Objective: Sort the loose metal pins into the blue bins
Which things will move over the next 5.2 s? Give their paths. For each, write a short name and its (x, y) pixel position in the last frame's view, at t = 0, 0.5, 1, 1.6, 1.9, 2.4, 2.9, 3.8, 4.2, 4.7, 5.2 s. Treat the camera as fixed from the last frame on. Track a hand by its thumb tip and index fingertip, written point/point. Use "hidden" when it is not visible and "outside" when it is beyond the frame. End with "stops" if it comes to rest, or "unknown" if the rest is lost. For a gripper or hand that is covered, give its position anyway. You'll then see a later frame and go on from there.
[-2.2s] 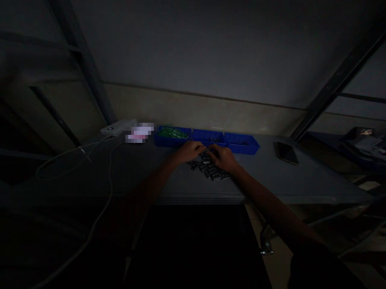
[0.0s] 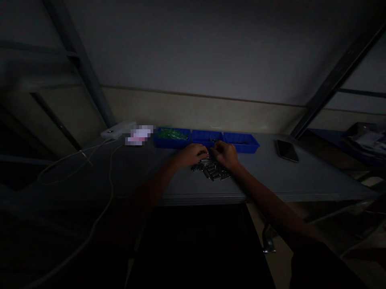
small silver metal pin: (210, 150) (208, 145) (214, 143) (219, 142) hidden hidden hidden hidden hidden hidden hidden
small silver metal pin: hidden hidden hidden hidden (208, 154) (206, 151) (206, 148) (207, 149) (201, 138) (200, 139) (201, 145)
left hand: (208, 156)/(208, 156) (205, 143)/(207, 141) (207, 148)/(207, 150) (204, 159)/(203, 160) (205, 152)/(204, 156) (205, 146)/(204, 155) (203, 143)/(203, 152) (204, 148)/(202, 153) (199, 139)/(203, 140) (200, 142)/(203, 141) (201, 143)/(203, 140)
right hand: (213, 149)/(212, 147) (209, 149)/(210, 147) (215, 144)/(216, 144) (221, 141)/(224, 141) (211, 148)/(213, 144) (207, 154)/(206, 151) (211, 150)/(210, 150) (212, 152)/(208, 154) (218, 146)/(213, 146) (224, 145)/(218, 143) (240, 140)/(240, 134)

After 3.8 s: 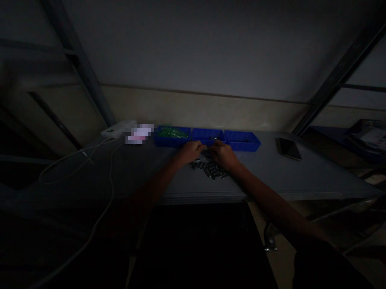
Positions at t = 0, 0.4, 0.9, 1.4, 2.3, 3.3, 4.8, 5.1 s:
small silver metal pin: (207, 148) (201, 137) (200, 138) (201, 143) (208, 148) (210, 144) stops
left hand: (205, 146)/(203, 151) (199, 137)/(203, 139) (201, 140)/(203, 140) (201, 141)/(203, 139) (204, 149)/(209, 141) (209, 145)/(209, 145) stops
right hand: (212, 151)/(208, 152) (218, 145)/(214, 144) (224, 143)/(219, 141) (241, 138)/(241, 132) (210, 152)/(208, 146) (210, 148)/(209, 149) (210, 147)/(210, 146) (210, 148)/(211, 144)

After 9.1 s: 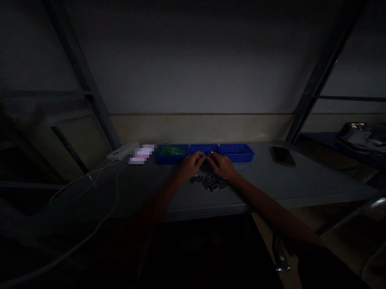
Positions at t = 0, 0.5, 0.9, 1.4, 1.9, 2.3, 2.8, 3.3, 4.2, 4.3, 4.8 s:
left hand: (204, 159)/(205, 156) (204, 160)/(205, 158) (204, 159)/(205, 158) (204, 159)/(205, 157) (203, 158)/(204, 157) (204, 160)/(205, 156) (204, 159)/(205, 157) (202, 157)/(204, 157) (202, 157)/(203, 159) (202, 156)/(203, 160) (206, 166)/(206, 168)

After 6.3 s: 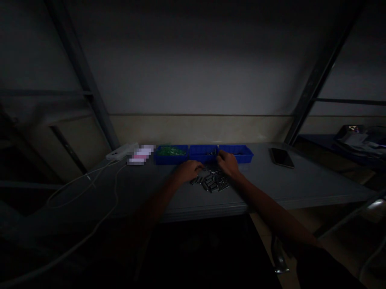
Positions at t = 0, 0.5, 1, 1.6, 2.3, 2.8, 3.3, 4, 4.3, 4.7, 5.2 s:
small silver metal pin: (203, 168) (204, 166) (206, 162) (207, 160) stops
left hand: (200, 169)/(205, 169) (202, 167)/(202, 166) (203, 162)/(204, 163) (204, 161)/(204, 160) (204, 160)/(204, 160) (204, 161)/(205, 163) (204, 160)/(202, 166) (203, 160)/(204, 159) stops
right hand: (218, 156)/(217, 159) (213, 162)/(210, 162) (208, 166)/(206, 160) (207, 161)/(208, 163) (207, 160)/(208, 165) (207, 161)/(208, 166) (205, 163)/(206, 161) stops

